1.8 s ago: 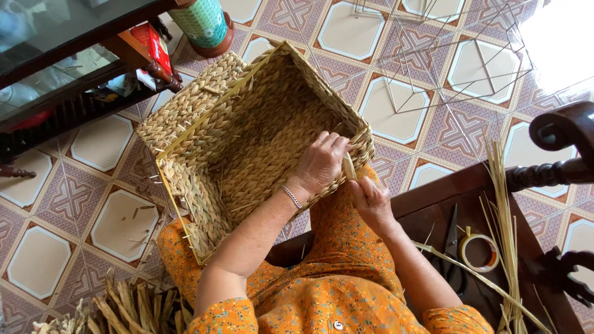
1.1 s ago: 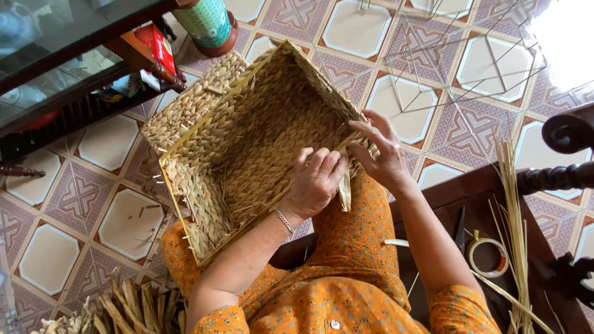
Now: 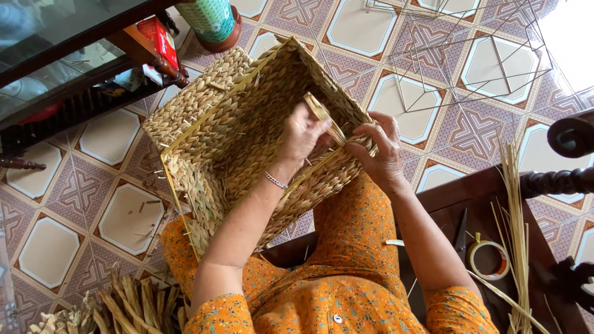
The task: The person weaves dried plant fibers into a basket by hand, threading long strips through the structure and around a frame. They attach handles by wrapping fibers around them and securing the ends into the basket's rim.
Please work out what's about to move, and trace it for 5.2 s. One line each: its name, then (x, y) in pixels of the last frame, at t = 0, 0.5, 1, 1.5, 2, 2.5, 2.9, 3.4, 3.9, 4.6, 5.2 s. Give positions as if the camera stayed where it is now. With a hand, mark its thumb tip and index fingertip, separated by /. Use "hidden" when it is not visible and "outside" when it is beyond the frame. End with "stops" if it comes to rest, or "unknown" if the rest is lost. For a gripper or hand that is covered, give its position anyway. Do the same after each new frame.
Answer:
short dried fiber strip: (325, 118) (336, 133) (338, 135) (342, 138) (343, 138) (345, 141) (340, 163) (345, 161) (341, 161) (334, 145) (337, 141)
left hand: (331, 118)/(329, 116) (319, 118)/(322, 114) (330, 132)/(341, 120) (347, 145)/(345, 141) (344, 141)/(348, 133) (337, 147)/(346, 133) (334, 153)/(341, 140) (347, 145)/(342, 145) (334, 164)/(344, 138) (323, 140)/(326, 120) (328, 144)/(332, 136)
right hand: (347, 147)/(357, 132) (344, 156)/(384, 115) (347, 153)/(382, 115) (346, 154)/(382, 116) (343, 152)/(383, 118) (349, 155)/(354, 161) (337, 185)/(345, 187) (341, 175)/(347, 186) (335, 174)/(347, 190) (339, 151)/(363, 115) (338, 156)/(378, 111)

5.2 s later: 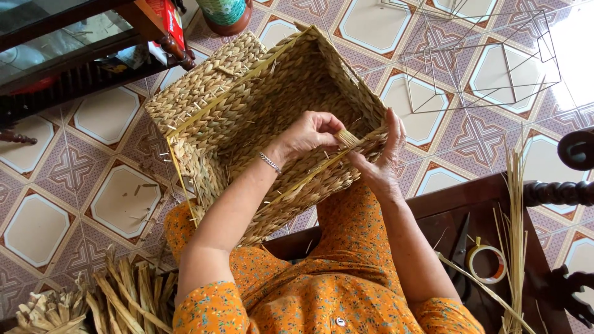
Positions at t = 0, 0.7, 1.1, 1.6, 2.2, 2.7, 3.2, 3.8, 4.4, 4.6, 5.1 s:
short dried fiber strip: (347, 138) (352, 141) (349, 143) (352, 144) (349, 165) (351, 161) (349, 159) (342, 149) stops
left hand: (338, 141)/(343, 132) (345, 147)/(350, 141) (344, 152)/(348, 146) (344, 150)/(349, 144) (347, 152)/(344, 152) (340, 160)/(344, 152) (342, 162)/(343, 150) (338, 141)/(333, 141) (332, 146)/(339, 144) (332, 148)/(338, 144) (333, 154)/(335, 150)
right hand: (348, 153)/(392, 110) (348, 152)/(393, 113) (348, 158)/(385, 138) (349, 161)/(355, 165) (353, 176)/(352, 180) (349, 170)/(354, 180) (349, 163)/(356, 179) (344, 154)/(378, 112) (336, 162)/(387, 112) stops

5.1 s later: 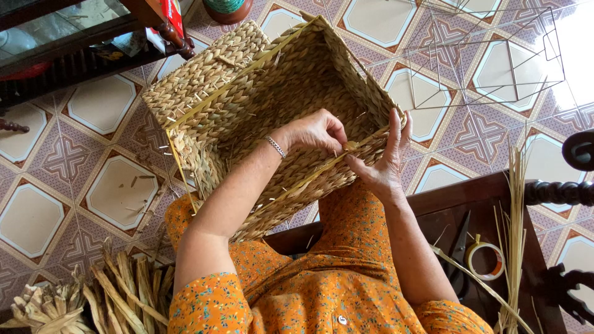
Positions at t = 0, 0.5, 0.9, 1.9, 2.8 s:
open rectangular woven basket: (282, 129) (285, 129) (288, 124) (289, 123) (301, 126)
left hand: (340, 149)/(342, 145) (339, 149)/(342, 147) (344, 147)/(345, 145) (342, 150)/(346, 142) (356, 100)/(350, 106)
right hand: (347, 158)/(397, 109) (348, 156)/(395, 114) (351, 155)/(356, 160) (353, 158)/(352, 164) (383, 121)/(416, 99)

